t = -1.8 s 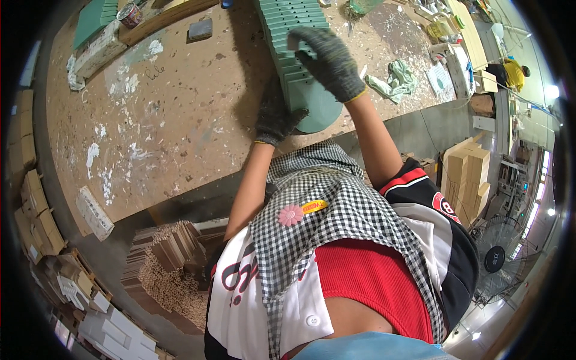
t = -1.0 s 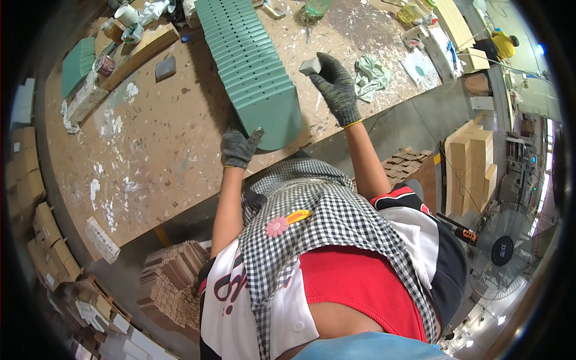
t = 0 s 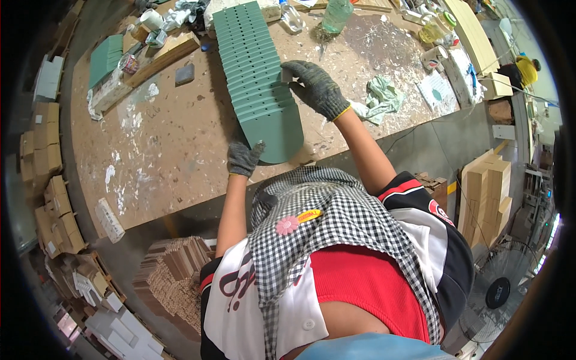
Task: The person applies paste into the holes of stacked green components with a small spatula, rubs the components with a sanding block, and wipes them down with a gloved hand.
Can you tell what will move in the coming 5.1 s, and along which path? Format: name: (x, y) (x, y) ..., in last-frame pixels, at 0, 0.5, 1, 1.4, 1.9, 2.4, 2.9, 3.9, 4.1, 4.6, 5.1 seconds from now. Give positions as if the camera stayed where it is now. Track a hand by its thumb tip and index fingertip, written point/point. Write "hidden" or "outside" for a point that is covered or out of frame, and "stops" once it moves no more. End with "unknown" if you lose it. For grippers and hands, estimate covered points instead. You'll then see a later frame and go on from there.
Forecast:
small green-stained sanding block: (287, 75) (315, 76) (314, 57) (295, 53) (253, 66) (236, 76) (233, 81) (302, 52) (285, 58) (231, 73) (228, 73)
left hand: (264, 143)/(249, 129) (251, 122)/(232, 106) (262, 117)/(235, 94) (273, 143)/(253, 119) (276, 148)/(263, 125) (276, 142)/(264, 111) (277, 147)/(265, 118) (275, 150)/(262, 126) (276, 149)/(261, 125) (278, 144)/(260, 113) (279, 145)/(263, 114)
right hand: (294, 81)/(285, 65) (320, 82)/(319, 70) (325, 62)/(313, 56) (310, 52)/(296, 45) (259, 74)/(256, 53) (246, 84)/(230, 69) (244, 86)/(232, 73) (307, 62)/(297, 45) (293, 66)/(284, 47) (240, 77)/(228, 65) (238, 76)/(225, 67)

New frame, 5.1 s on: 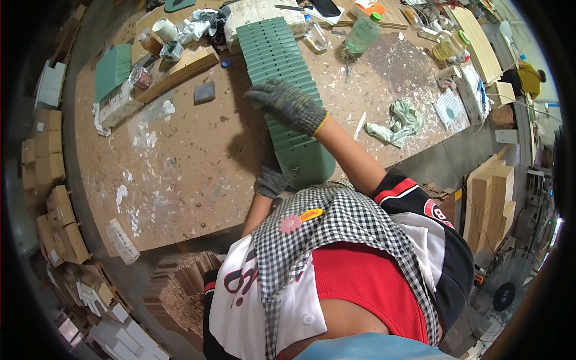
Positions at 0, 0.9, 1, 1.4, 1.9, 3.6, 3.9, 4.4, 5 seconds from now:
small green-stained sanding block: (256, 102) (334, 78) (337, 77) (258, 94) (323, 74) (248, 93) (338, 67) (253, 84) (293, 73)
right hand: (266, 105)/(252, 94) (333, 88)/(326, 69) (339, 86)/(333, 67) (267, 99)/(256, 84) (329, 84)/(322, 65) (257, 100)/(244, 87) (340, 74)/(330, 57) (260, 87)/(248, 74) (298, 78)/(291, 64)

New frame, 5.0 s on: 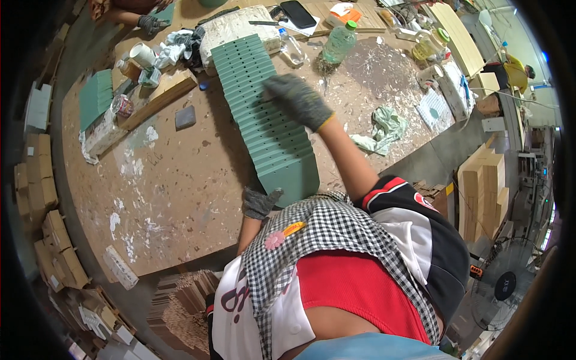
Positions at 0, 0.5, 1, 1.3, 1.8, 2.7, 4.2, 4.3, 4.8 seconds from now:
small green-stained sanding block: (268, 93) (246, 94) (307, 73) (269, 77) (236, 89) (289, 70) (225, 92) (247, 82) (230, 90)
right hand: (274, 97)/(266, 85) (253, 100)/(242, 82) (306, 81)/(298, 64) (274, 86)/(264, 66) (242, 96)/(230, 82) (300, 76)/(290, 60) (237, 93)/(225, 83) (254, 85)/(244, 74) (243, 92)/(235, 79)

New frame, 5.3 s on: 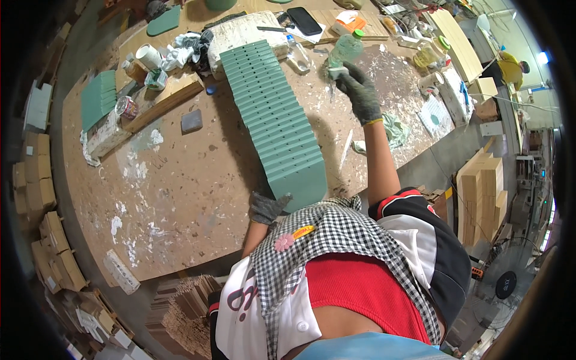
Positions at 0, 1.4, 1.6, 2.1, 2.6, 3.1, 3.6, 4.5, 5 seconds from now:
small green-stained sanding block: (337, 72) (246, 84) (318, 64) (343, 101) (307, 76) (331, 75) (364, 119) (273, 166) (191, 178)
left hand: (292, 195)/(273, 168) (291, 193)/(272, 168) (292, 195)/(274, 169) (277, 178)/(251, 153) (251, 123)/(242, 107) (214, 149)/(206, 138) (235, 212)/(223, 203) (277, 185)/(264, 164) (195, 183)/(178, 173)
right hand: (342, 75)/(340, 67) (250, 89)/(241, 79) (313, 70)/(309, 57) (353, 108)/(343, 97) (321, 79)/(298, 70) (345, 79)/(328, 70) (378, 121)/(361, 107) (281, 185)/(269, 174) (170, 95)/(168, 90)

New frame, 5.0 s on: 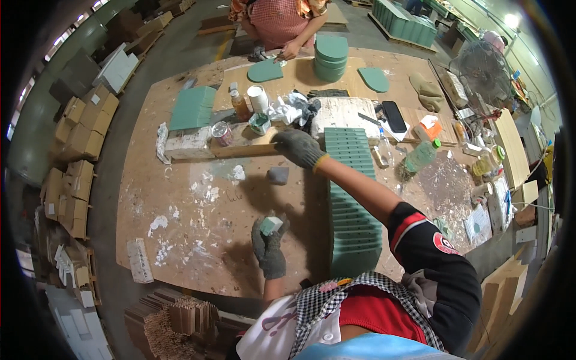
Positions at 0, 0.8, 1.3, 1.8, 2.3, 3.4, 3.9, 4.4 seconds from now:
small green-stained sanding block: (271, 225) (250, 152) (257, 132) (253, 131) (252, 140) (427, 218) (472, 227) (480, 218)
left hand: (275, 231)/(260, 216) (255, 156)/(244, 149) (263, 137)/(253, 132) (260, 134)/(251, 130) (259, 144)/(249, 138) (310, 242)/(303, 219) (227, 241)/(221, 232) (262, 245)/(255, 236)
right hand: (277, 147)/(275, 142) (282, 119)/(279, 114) (282, 115)/(283, 120) (276, 122)/(276, 124) (279, 115)/(282, 115) (436, 223)/(433, 211) (473, 226)/(479, 227) (481, 218)/(479, 215)

